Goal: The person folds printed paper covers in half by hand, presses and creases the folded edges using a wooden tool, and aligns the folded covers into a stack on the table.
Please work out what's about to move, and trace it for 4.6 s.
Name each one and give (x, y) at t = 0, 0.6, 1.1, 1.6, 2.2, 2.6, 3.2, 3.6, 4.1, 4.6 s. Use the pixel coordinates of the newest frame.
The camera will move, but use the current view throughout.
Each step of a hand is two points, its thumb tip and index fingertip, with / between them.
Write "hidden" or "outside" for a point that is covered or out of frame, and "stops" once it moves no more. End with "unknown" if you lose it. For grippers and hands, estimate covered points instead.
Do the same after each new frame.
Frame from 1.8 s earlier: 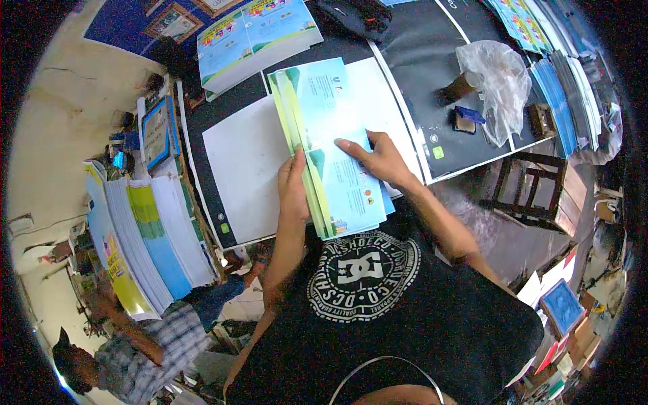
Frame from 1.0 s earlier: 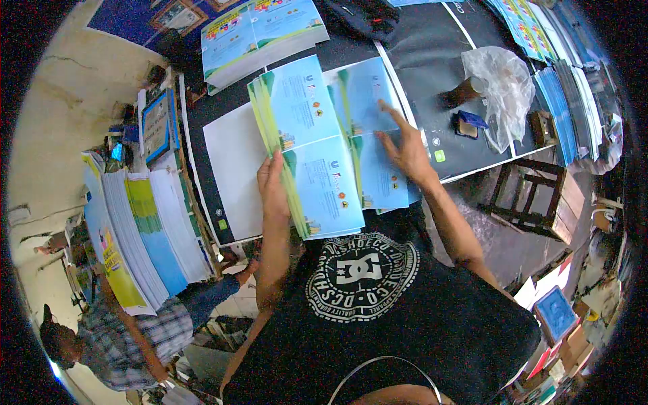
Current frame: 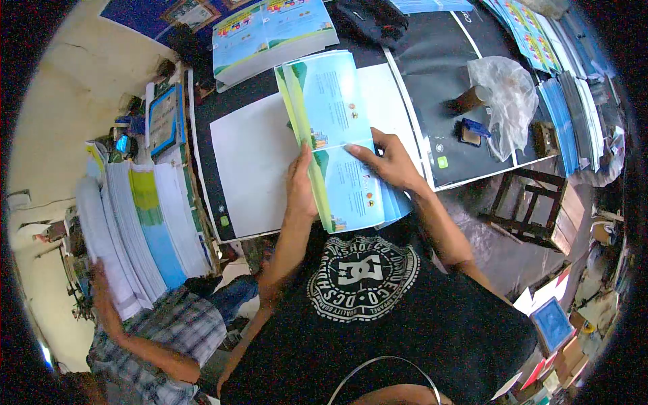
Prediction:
bundle of folded blue-green paper covers: (332, 145) (334, 142) (329, 139) (325, 144) (298, 147) (333, 142) (317, 143) (328, 142) (335, 143) (334, 141)
left hand: (304, 147)/(325, 140) (300, 147)/(324, 137) (299, 146)/(317, 141) (298, 147)/(316, 148) (268, 149)/(283, 144) (303, 141)/(322, 139) (272, 149)/(288, 143) (298, 145)/(313, 144) (305, 146)/(326, 140) (307, 144)/(328, 141)
right hand: (351, 150)/(353, 141) (349, 148)/(348, 141) (347, 142)/(352, 146) (341, 143)/(347, 145) (378, 128)/(388, 100) (345, 144)/(357, 131) (359, 137)/(365, 124) (355, 132)/(356, 121) (346, 144)/(350, 124) (354, 140)/(352, 142)

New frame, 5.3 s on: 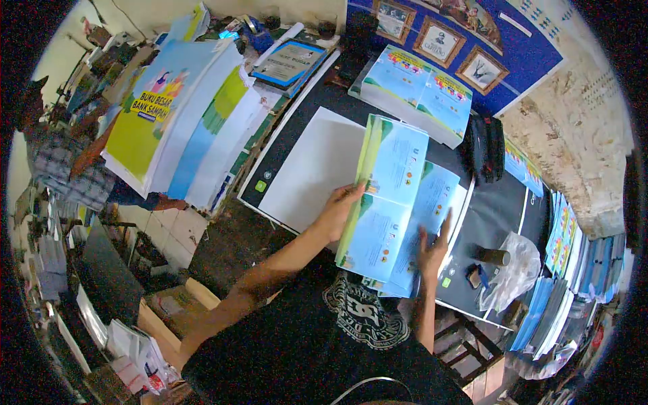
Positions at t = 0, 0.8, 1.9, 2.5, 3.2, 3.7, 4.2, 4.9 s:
bundle of folded blue-green paper covers: (385, 198) (409, 210) (382, 200) (405, 219) (404, 222) (398, 219) (407, 218) (412, 227)
left hand: (364, 185)/(374, 191) (390, 200)/(404, 211) (363, 185)/(377, 190) (391, 201)/(404, 209) (390, 204)/(401, 212) (390, 205)/(400, 211) (397, 201)/(408, 211) (390, 211)/(403, 217)
right hand: (428, 226)/(441, 212) (425, 228)/(426, 226) (421, 229)/(431, 212) (421, 227)/(418, 228) (417, 240)/(422, 224) (445, 233)/(430, 215) (415, 243)/(428, 228) (420, 239)/(428, 228)

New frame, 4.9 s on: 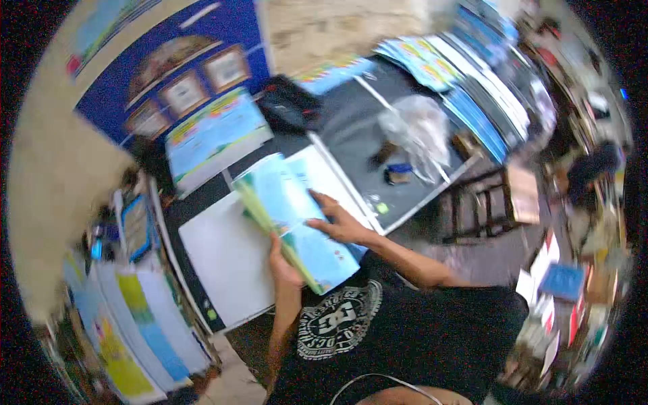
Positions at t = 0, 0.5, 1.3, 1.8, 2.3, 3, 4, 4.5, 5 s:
bundle of folded blue-green paper covers: (299, 223) (298, 224) (297, 222) (294, 225) (297, 220) (261, 235) (260, 234) (298, 218) (278, 224)
left hand: (274, 234)/(288, 224) (294, 241)/(284, 224) (268, 228)/(275, 218) (264, 230)/(273, 222) (281, 241)/(281, 223) (237, 247)/(246, 233) (243, 247)/(242, 232) (272, 225)/(280, 217) (250, 239)/(262, 226)

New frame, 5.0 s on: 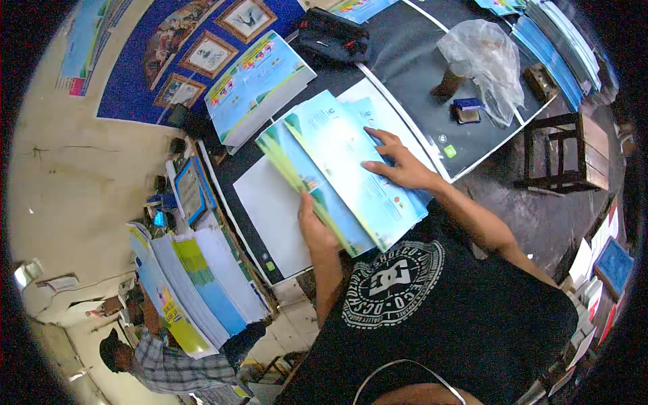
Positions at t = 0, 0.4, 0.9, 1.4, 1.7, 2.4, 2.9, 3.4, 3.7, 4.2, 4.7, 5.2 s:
bundle of folded blue-green paper covers: (332, 174) (328, 175) (352, 170) (320, 177) (354, 167) (310, 182) (355, 167) (309, 185) (356, 167) (358, 164) (353, 166) (307, 186)
left hand: (301, 193)/(316, 176) (305, 192)/(317, 179) (328, 177)/(340, 168) (295, 194)/(307, 183) (326, 175)/(341, 165) (287, 198)/(299, 185) (326, 176)/(340, 166) (286, 199)/(297, 187) (324, 175)/(339, 165) (329, 173)/(344, 165) (319, 180)/(329, 172) (285, 197)/(292, 190)
right hand: (367, 170)/(372, 162) (375, 164)/(366, 143) (368, 167)/(375, 155) (371, 166)/(367, 145) (368, 167)/(372, 153) (371, 165)/(359, 146) (370, 165)/(370, 146) (373, 161)/(367, 141) (374, 163)/(370, 147) (377, 161)/(371, 149) (379, 160)/(372, 150) (384, 149)/(378, 147)

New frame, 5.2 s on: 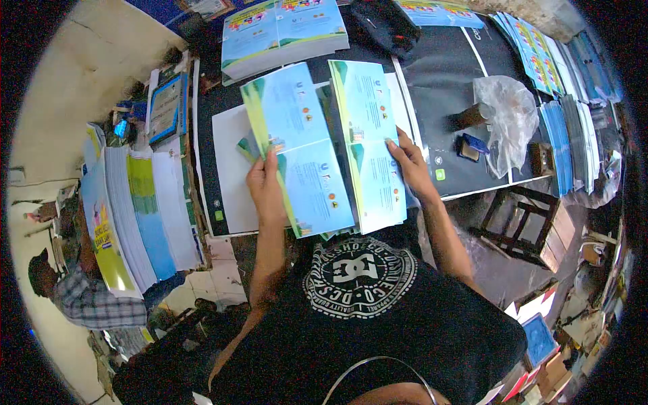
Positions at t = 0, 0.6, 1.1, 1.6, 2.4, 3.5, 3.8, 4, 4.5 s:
bundle of folded blue-green paper covers: (299, 148) (359, 147) (283, 146) (343, 145) (357, 149) (352, 149) (297, 153) (295, 144) (351, 147)
left hand: (271, 149)/(280, 145) (333, 147)/(344, 152) (256, 160)/(267, 155) (316, 150)/(324, 147) (326, 142)/(342, 134) (320, 144)/(334, 137) (267, 156)/(282, 146) (265, 152)/(279, 140) (322, 143)/(338, 136)
right hand: (388, 145)/(381, 140) (380, 145)/(375, 138) (374, 148)/(382, 120) (374, 148)/(376, 136) (371, 145)/(373, 133) (369, 148)/(374, 132) (376, 144)/(383, 119) (375, 145)/(371, 130) (370, 147)/(372, 136)

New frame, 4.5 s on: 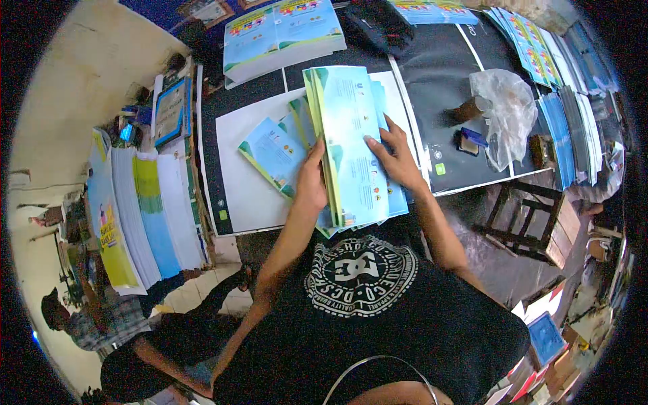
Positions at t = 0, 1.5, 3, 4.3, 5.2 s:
bundle of folded blue-green paper covers: (349, 144) (354, 144) (351, 142) (301, 136) (357, 147)
left hand: (320, 140)/(336, 133) (324, 142)/(343, 138) (319, 138)/(330, 133) (270, 139)/(282, 138) (256, 174)/(259, 174)

